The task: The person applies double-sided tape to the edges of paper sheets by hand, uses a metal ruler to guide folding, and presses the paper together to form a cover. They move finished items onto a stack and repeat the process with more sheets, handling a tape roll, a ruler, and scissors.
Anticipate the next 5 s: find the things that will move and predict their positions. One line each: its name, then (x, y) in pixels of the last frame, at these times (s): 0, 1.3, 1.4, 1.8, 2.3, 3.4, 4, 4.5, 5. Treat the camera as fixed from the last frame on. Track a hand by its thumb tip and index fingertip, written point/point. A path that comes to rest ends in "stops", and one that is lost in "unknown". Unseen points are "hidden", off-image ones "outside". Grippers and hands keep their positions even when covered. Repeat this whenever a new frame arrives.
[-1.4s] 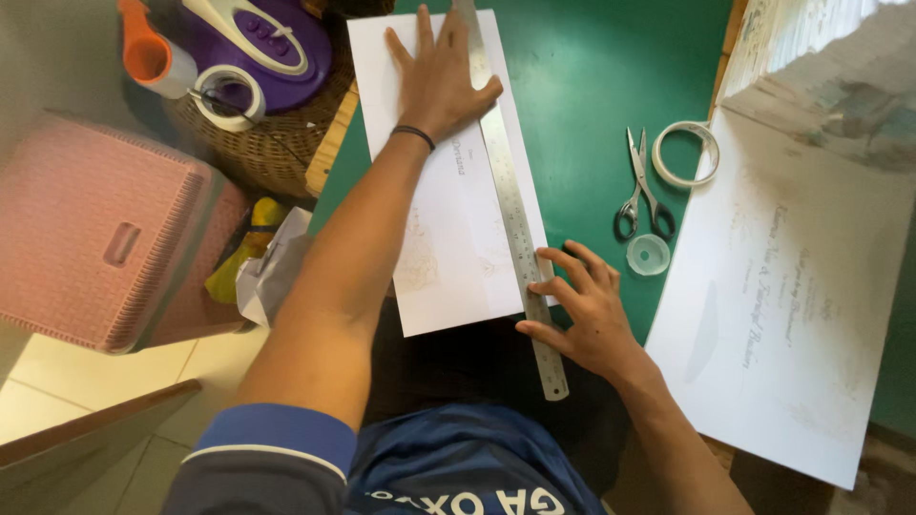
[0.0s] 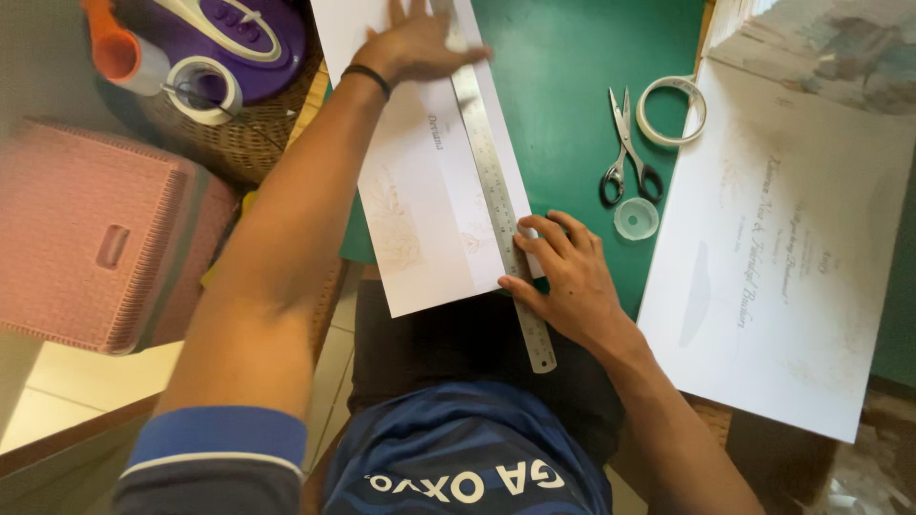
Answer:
folded white paper cover: (426, 150) (435, 143) (434, 142) (437, 137) (424, 138) (432, 150) (422, 153) (421, 133) (815, 244)
long metal ruler: (492, 175) (500, 173) (502, 174) (499, 170) (511, 185) (485, 171) (504, 185) (540, 139) (540, 139)
small clear round plastic lid: (635, 219) (635, 219) (635, 219) (635, 219) (635, 219) hidden (582, 302) (617, 196) (617, 196)
left hand: (489, 86)/(464, 21) (492, 167)/(471, 56) (492, 167)/(467, 42) (497, 152)/(463, 40) (504, 154)/(494, 87) (498, 202)/(459, 74) (504, 212)/(490, 103) (464, 310)/(456, 230) (512, 299)/(515, 236)
right hand: (503, 284)/(519, 237) outside (532, 66)/(501, 60) (527, 341)/(514, 302) (542, 323)/(541, 259) outside (589, 333)/(581, 310) (523, 319)/(521, 317) (711, 413)/(674, 416)

